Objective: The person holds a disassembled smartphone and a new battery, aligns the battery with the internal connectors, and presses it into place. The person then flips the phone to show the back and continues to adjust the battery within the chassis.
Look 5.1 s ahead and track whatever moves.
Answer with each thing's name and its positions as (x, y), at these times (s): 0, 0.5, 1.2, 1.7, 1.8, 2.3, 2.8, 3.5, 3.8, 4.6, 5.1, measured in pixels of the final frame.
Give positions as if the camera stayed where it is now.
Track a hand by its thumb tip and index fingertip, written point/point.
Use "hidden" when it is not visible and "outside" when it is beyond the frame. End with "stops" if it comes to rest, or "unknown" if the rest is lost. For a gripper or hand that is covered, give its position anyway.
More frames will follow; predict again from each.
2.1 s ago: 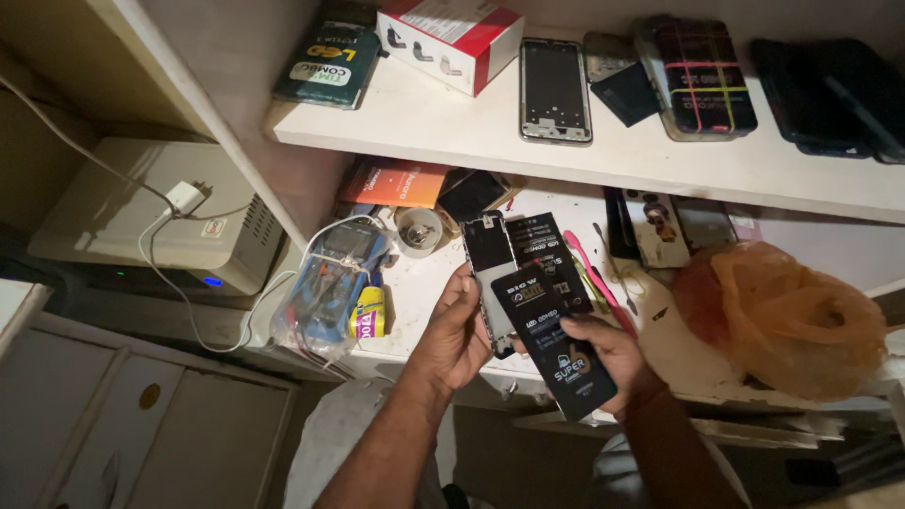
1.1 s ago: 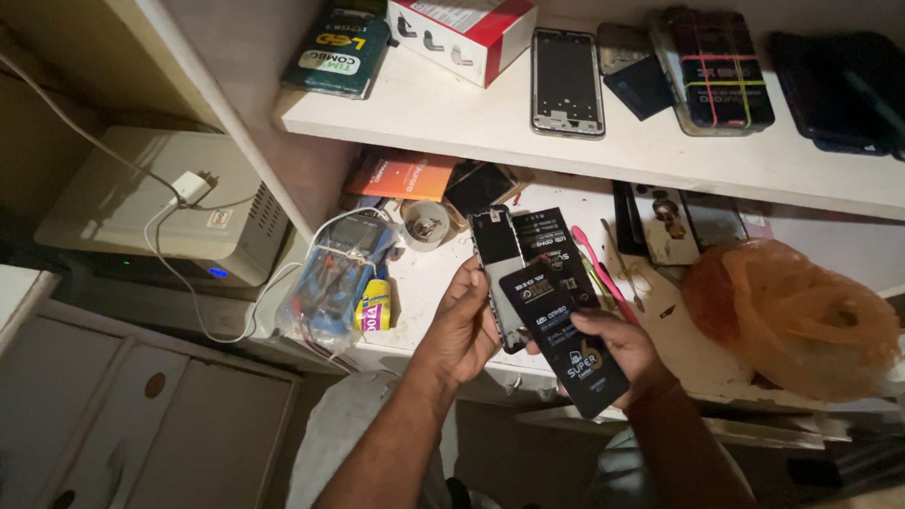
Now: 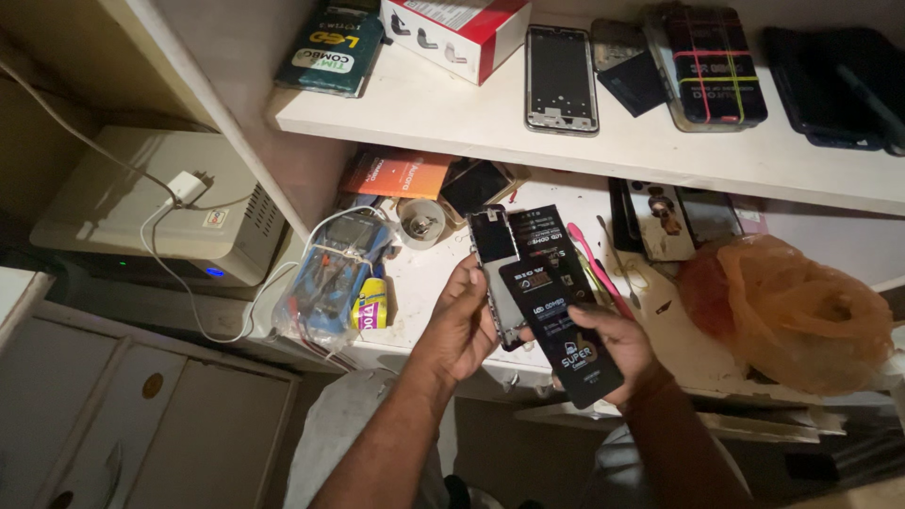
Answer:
disassembled smartphone chassis: (499, 273) (496, 271) (492, 269) (491, 269) (490, 269) (482, 266) (483, 267) (496, 271) stops
black replacement screen panel with printed film: (561, 331) (559, 328) (561, 331) (578, 324) (581, 323) (604, 283) (621, 269) (589, 313) (587, 315) (575, 315) (571, 324)
left hand: (480, 267)/(502, 249) (472, 267)/(491, 246) (470, 265)/(488, 244) (462, 263)/(482, 244) (460, 263)/(480, 244) (454, 259)/(469, 241) (454, 260)/(471, 242) (463, 263)/(493, 245) (464, 264)/(496, 243) stops
right hand: (574, 307)/(532, 297) (573, 307)/(534, 294) (575, 307)/(532, 293) (596, 304)/(551, 292) (598, 302)/(551, 290) (619, 279)/(591, 273) (638, 288)/(610, 276) (607, 297)/(565, 286) (603, 295)/(564, 290) (591, 297)/(556, 293) (582, 302)/(547, 306)

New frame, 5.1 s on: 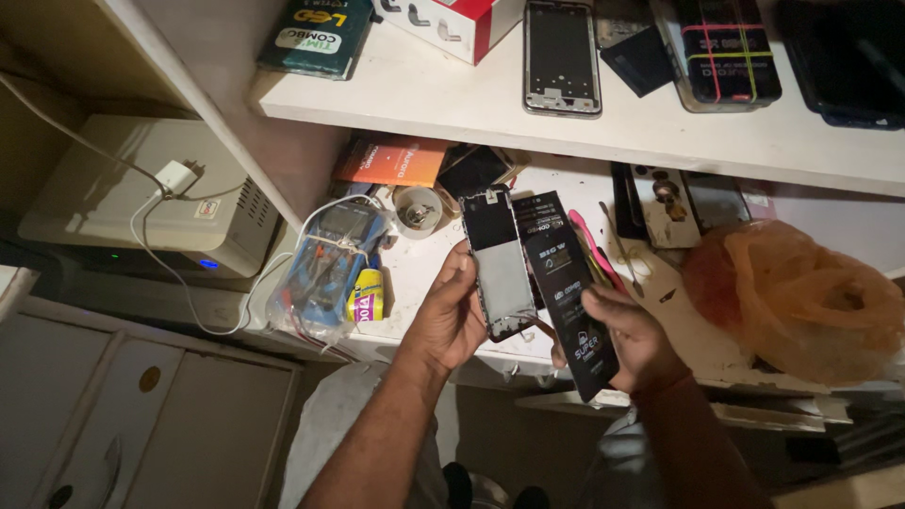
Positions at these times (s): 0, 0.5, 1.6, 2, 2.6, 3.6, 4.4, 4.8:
left hand: (468, 257)/(491, 233) (477, 260)/(495, 242) (485, 261)/(500, 241) (493, 265)/(505, 247) (488, 261)/(503, 244) (487, 262)/(495, 243) stops
right hand: (584, 292)/(548, 295) (588, 299)/(562, 311) (594, 289)/(560, 246) (596, 292)/(550, 278) (601, 297)/(565, 301) (604, 291)/(573, 310) (593, 295)/(559, 304) (591, 292)/(560, 301)

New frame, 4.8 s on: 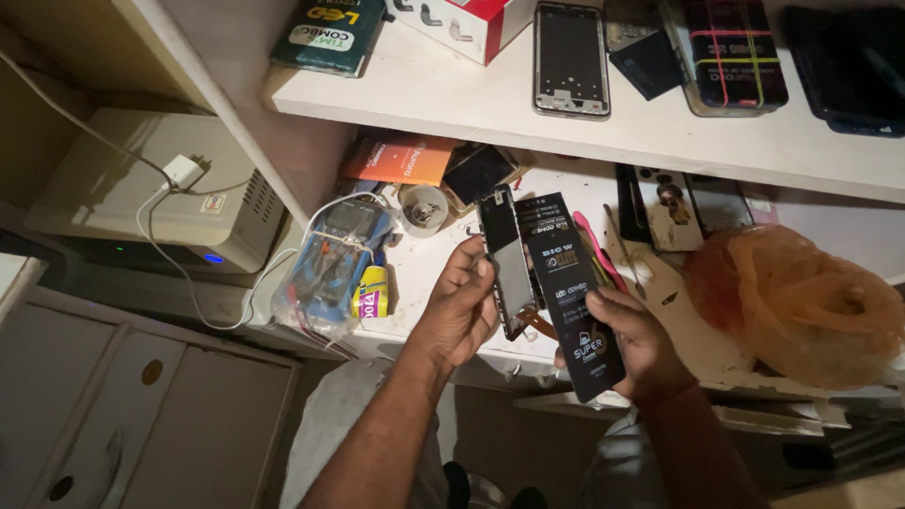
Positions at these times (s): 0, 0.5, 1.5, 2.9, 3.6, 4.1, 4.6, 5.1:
right hand: (595, 293)/(563, 302) (594, 292)/(564, 305) (590, 292)/(557, 290) (586, 292)/(550, 292) (585, 293)/(548, 288) (581, 292)/(545, 287) stops

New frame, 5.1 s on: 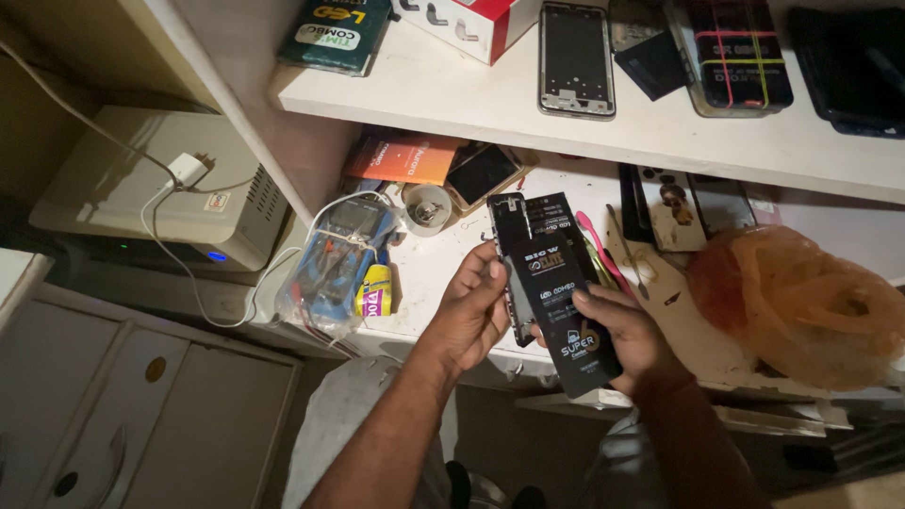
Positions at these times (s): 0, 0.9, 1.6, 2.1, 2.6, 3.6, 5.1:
disassembled smartphone chassis: (509, 267) (518, 270) (514, 270) (516, 272) (518, 271) (524, 276) (539, 276)
black replacement screen panel with printed film: (568, 312) (572, 306) (564, 308) (564, 308) (567, 300) (567, 287) (582, 280)
left hand: (501, 263)/(512, 244) (500, 263)/(512, 248) (501, 263)/(509, 247) (504, 265)/(512, 245) (505, 264)/(515, 246) (513, 265)/(526, 246) (528, 266)/(536, 249)
right hand: (577, 292)/(545, 293) (591, 289)/(565, 291) (584, 297)/(565, 298) (582, 289)/(562, 291) (583, 281)/(557, 280) (588, 278)/(561, 276) (567, 303)/(574, 238)

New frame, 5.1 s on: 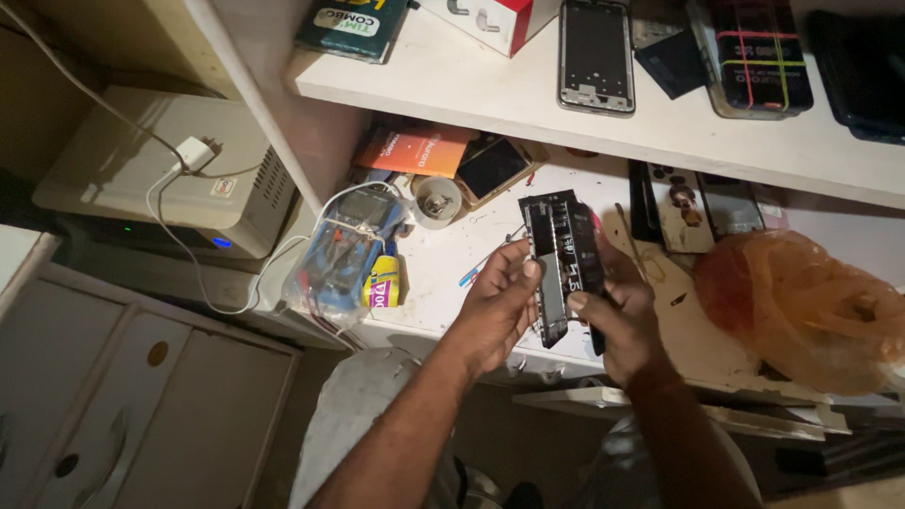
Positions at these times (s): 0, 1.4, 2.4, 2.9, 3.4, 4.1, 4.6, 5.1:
black replacement screen panel with printed film: (588, 279) (561, 270) (556, 268) stops
right hand: (574, 300)/(581, 236) (550, 284)/(546, 261) (543, 283)/(540, 249) (545, 283)/(542, 252) (543, 284)/(538, 252) (544, 284)/(539, 251) (542, 286)/(541, 252) (541, 292)/(549, 244)

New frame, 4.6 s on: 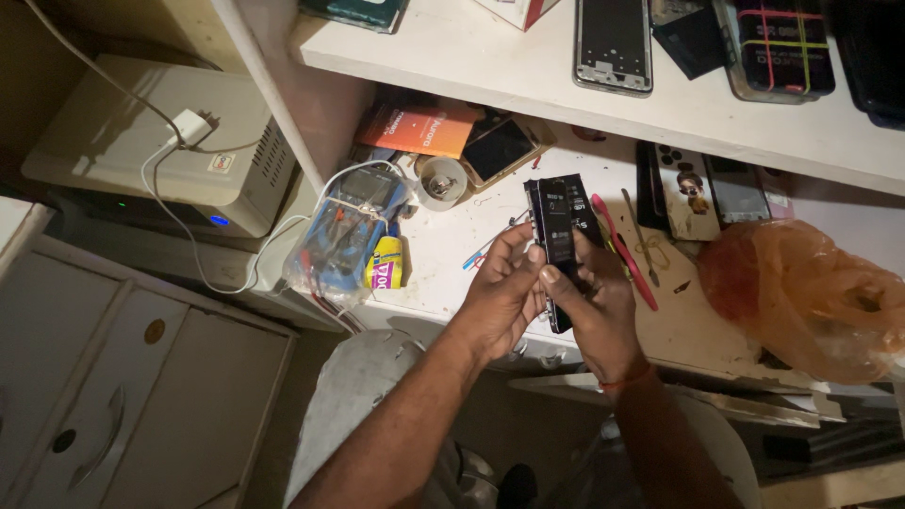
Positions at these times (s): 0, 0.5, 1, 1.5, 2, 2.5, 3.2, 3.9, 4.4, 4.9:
disassembled smartphone chassis: (542, 253) (541, 254) (538, 256) (537, 257) (537, 258) (536, 260) (522, 257) (524, 239) (547, 228) (545, 231)
black replacement screen panel with printed film: (557, 254) (556, 255) (553, 258) (552, 258) (551, 258) (549, 260) (531, 251) hidden hidden hidden
left hand: (538, 248)/(544, 229) (537, 253)/(540, 229) (533, 255)/(540, 229) (531, 258)/(537, 233) (531, 256)/(540, 235) (533, 256)/(541, 235) (513, 244)/(518, 227) (512, 237)/(501, 228) (485, 240)/(501, 244) (490, 217)/(520, 228)
right hand: (547, 271)/(546, 237) (545, 276)/(554, 229) (539, 280)/(551, 231) (537, 279)/(555, 230) (537, 280)/(556, 230) (537, 280)/(554, 238) (546, 280)/(542, 253) (557, 294)/(561, 260) (583, 278)/(579, 265) (582, 279)/(574, 261)

